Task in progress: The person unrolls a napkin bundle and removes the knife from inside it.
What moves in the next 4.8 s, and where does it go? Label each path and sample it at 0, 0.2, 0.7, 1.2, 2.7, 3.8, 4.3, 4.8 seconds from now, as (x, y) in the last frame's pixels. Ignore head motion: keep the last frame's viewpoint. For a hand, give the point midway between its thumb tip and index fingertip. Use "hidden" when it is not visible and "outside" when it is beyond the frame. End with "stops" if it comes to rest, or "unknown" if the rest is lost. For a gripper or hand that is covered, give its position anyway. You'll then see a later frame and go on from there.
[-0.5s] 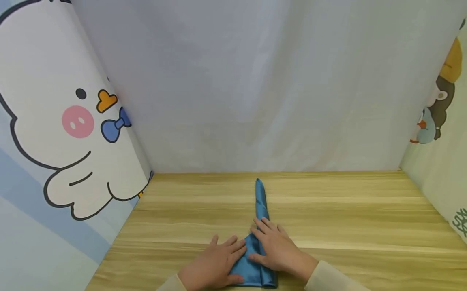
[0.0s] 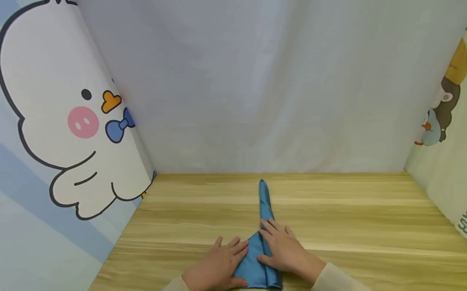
left hand: (246, 259) (246, 259) (244, 258) (241, 258) (236, 259) (236, 258) (248, 257) (246, 258)

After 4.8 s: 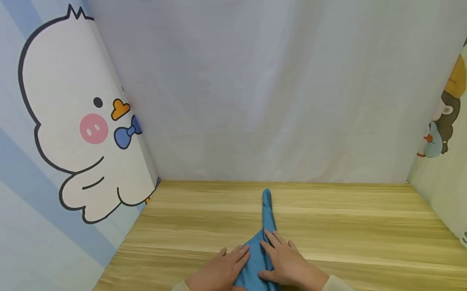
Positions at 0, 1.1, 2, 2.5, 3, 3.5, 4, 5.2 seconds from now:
right hand: (254, 251) (255, 249) (258, 249) (268, 247) (268, 247) (256, 251) (258, 253) unknown

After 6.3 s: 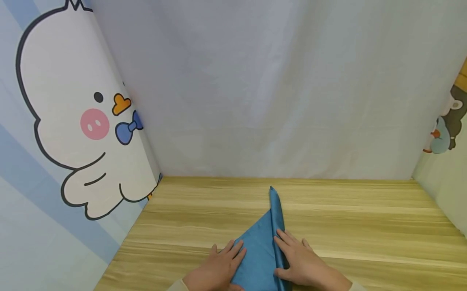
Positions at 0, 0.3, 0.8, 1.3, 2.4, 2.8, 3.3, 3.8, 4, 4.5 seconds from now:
right hand: (267, 247) (269, 247) (273, 246) (276, 247) (257, 249) (258, 250) (259, 251) (262, 250) (263, 250) (268, 249)

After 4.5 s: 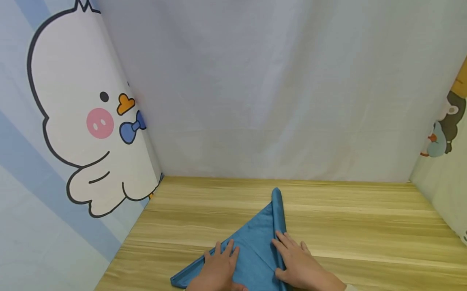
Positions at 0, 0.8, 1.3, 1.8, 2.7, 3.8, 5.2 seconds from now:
left hand: (240, 260) (240, 260) (239, 260) (237, 260) (234, 261) (230, 260) unknown
right hand: (268, 249) (273, 247) (273, 246) (275, 247) (264, 256) (265, 262) (275, 258)

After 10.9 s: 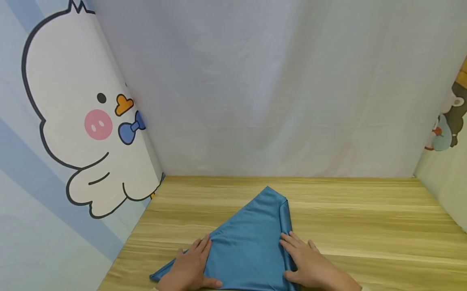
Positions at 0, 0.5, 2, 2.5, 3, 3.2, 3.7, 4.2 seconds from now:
right hand: (274, 250) (278, 249) (282, 244) (274, 247) (277, 250) (278, 250) (278, 250) (283, 251)

